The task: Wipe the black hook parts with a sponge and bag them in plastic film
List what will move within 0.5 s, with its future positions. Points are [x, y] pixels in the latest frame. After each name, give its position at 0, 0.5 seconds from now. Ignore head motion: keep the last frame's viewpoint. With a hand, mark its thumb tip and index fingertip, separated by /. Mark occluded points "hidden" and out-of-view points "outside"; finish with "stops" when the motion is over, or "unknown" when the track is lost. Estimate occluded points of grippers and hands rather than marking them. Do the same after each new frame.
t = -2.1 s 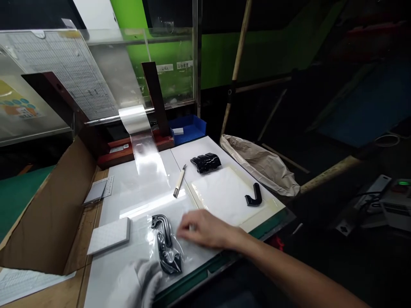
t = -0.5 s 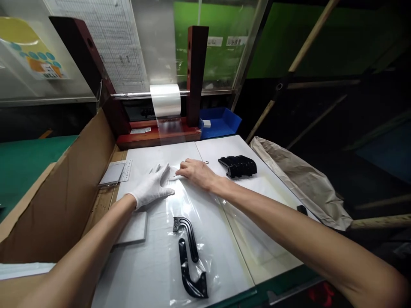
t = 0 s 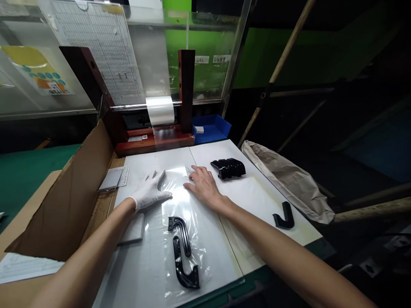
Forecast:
slim utility knife: [196, 174] [207, 180]
left hand: [173, 194]/[162, 169] [175, 196]/[174, 188]
right hand: [185, 184]/[187, 179] [191, 193]/[189, 193]

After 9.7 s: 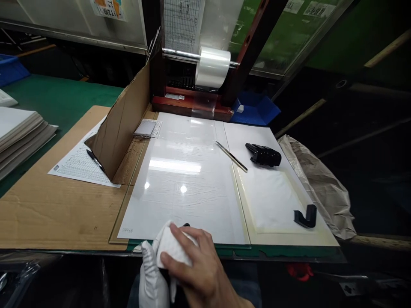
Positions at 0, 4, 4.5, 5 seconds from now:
white sponge pad: [172, 246] [186, 248] [184, 233] [167, 231]
black hook part: [168, 272] hidden [157, 263] [152, 269]
right hand: [192, 250]/[173, 240] [181, 286]/[169, 262] [181, 266]/[164, 255] [170, 256]/[158, 238]

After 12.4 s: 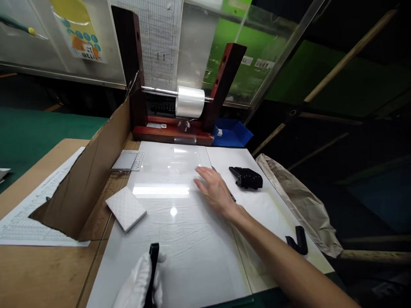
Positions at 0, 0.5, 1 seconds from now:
black hook part: hidden [163, 260] [196, 226]
roll of clear plastic film: [190, 102] [203, 99] [267, 100]
right hand: [195, 181]/[194, 171] [183, 216]/[185, 218] outside

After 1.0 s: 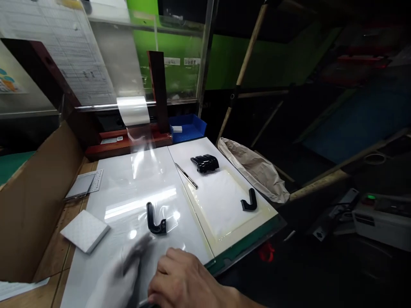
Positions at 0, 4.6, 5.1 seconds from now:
white sponge pad: [85, 230] [158, 282] [162, 260]
roll of clear plastic film: [133, 110] [122, 119] [122, 119]
right hand: [146, 301]/[155, 294] outside [156, 289]/[142, 282]

